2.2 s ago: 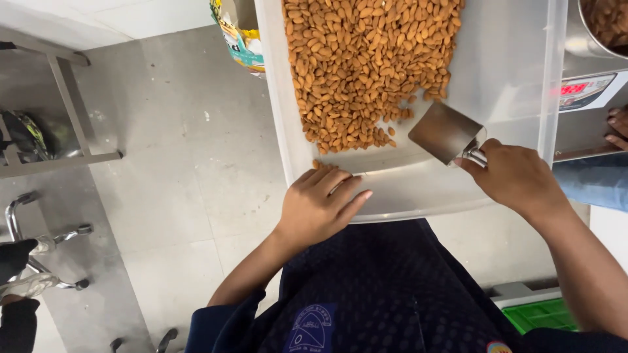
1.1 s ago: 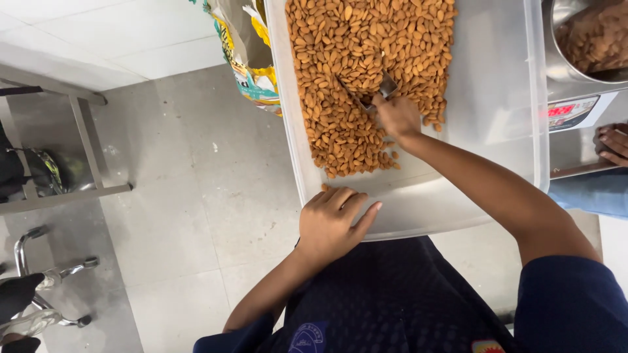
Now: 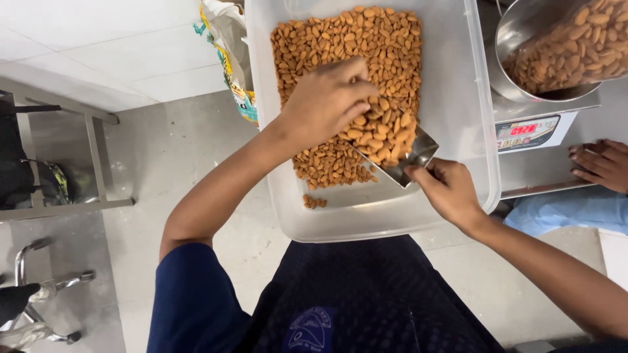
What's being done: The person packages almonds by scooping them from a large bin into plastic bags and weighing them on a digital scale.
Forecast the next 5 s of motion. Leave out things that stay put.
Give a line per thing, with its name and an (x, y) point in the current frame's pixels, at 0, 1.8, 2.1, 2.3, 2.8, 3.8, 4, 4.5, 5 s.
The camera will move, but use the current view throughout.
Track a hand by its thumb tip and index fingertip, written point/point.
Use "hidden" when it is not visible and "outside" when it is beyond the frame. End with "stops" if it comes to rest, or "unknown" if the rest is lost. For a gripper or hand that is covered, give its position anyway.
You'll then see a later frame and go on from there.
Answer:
metal scoop: (395, 145) (403, 167) (406, 162) (418, 156) (429, 148) (472, 152) (469, 156) (472, 159) (495, 151)
right hand: (411, 169)/(419, 181) (435, 196)/(439, 209) (437, 195)/(435, 202) (446, 188)/(437, 185) (445, 184)/(441, 201) (470, 197)/(463, 227) (468, 200)/(457, 227) (467, 204)/(451, 219) (491, 199)/(471, 221)

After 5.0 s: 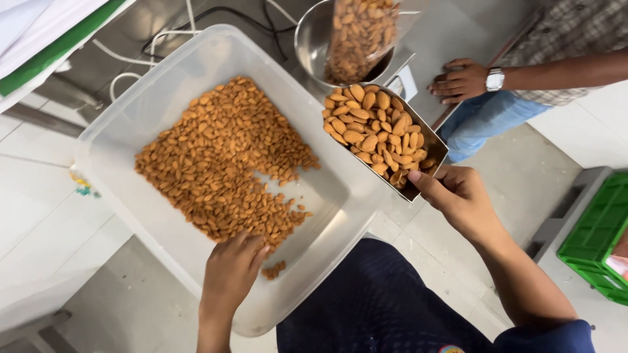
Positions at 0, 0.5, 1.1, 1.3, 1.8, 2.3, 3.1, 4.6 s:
metal scoop: (389, 137) (448, 45) outside outside outside outside outside outside
clear bag of almonds: (361, 37) (361, 37) (361, 37) (361, 37) (361, 37) (361, 37) (380, 26) (380, 21)
left hand: (267, 250)/(260, 241) (265, 237)/(258, 224) (246, 235)/(238, 229) (245, 237)/(237, 232) (246, 229)/(238, 224) (335, 96)/(331, 74) (379, 36)/(388, 9) (383, 30)/(373, 27)
right hand: (414, 174)/(417, 198) (485, 83)/(496, 119) outside/(543, 40) outside/(547, 36) outside/(542, 36) outside/(560, 24) outside/(551, 25) outside/(548, 12)

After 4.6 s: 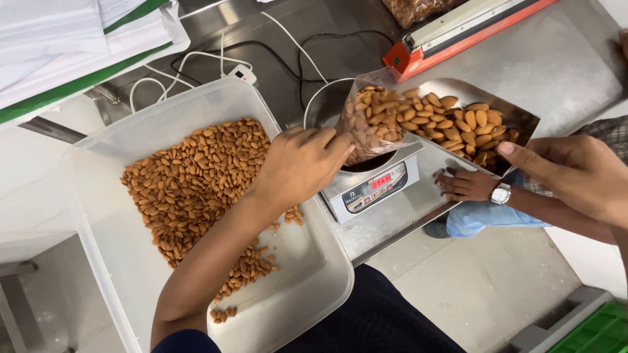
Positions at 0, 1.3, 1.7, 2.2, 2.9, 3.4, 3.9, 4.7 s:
metal scoop: (471, 125) (464, 152) (452, 172) (436, 177) (377, 143) (444, 105) (428, 111) (416, 120)
left hand: (348, 150)/(339, 145) (222, 244)/(212, 228) (226, 258)/(228, 228) (220, 256)/(214, 239) (195, 210)/(185, 195) (359, 176)/(318, 99) (383, 159)/(344, 88) (385, 161)/(336, 86)
right hand: (508, 154)/(522, 174) (497, 191)/(496, 228) (483, 215)/(477, 246) (460, 233)/(463, 252) (406, 203)/(443, 184) (470, 134)/(522, 111) (451, 134)/(487, 137) (441, 149)/(452, 174)

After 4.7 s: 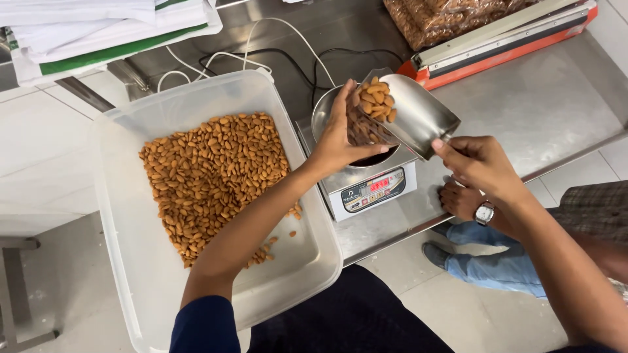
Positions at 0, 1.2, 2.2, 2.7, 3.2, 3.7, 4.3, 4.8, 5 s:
metal scoop: (417, 116) (422, 146) (478, 106) (497, 97) (498, 110) (498, 117) (495, 122) (517, 134) (525, 137)
clear bag of almonds: (371, 111) (352, 113) stops
left hand: (385, 150)/(348, 79) (203, 238)/(202, 221) (202, 248)/(195, 233) stops
right hand: (437, 144)/(446, 169) (457, 194)/(455, 222) (510, 149)/(504, 172) (442, 161)/(447, 176) (441, 163)/(446, 179) (441, 163)/(447, 179) (436, 159)/(444, 177) (437, 163)/(445, 180) (442, 166)/(449, 181)

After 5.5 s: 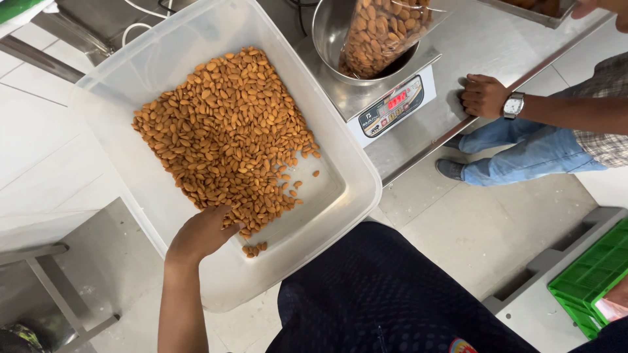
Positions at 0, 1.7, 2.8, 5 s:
metal scoop: (538, 8) (407, 44) (303, 135) (316, 150)
left hand: (241, 225)/(227, 211) (244, 229)/(232, 218) (253, 226)/(243, 217) unknown
right hand: (494, 70)/(499, 91) (405, 105)/(443, 72) (324, 175)/(326, 165) outside

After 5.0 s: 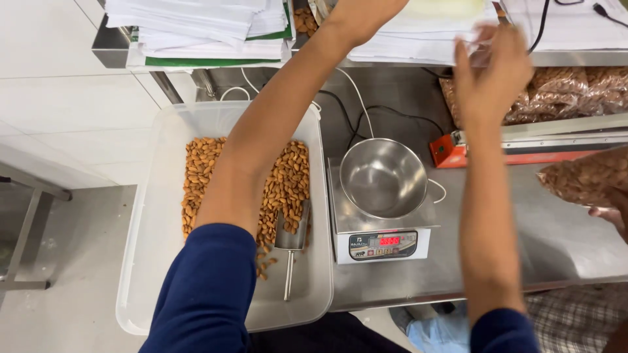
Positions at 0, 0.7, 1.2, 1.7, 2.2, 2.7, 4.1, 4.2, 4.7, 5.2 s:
empty clear plastic bag: hidden hidden hidden (407, 100) (315, 273) (281, 332) outside outside outside (299, 336)
right hand: (457, 49)/(469, 44) outside (439, 30)/(433, 15) (424, 131)/(430, 145) (335, 282)/(339, 296) outside/(325, 350) outside outside outside/(310, 352) (323, 334)/(313, 340)

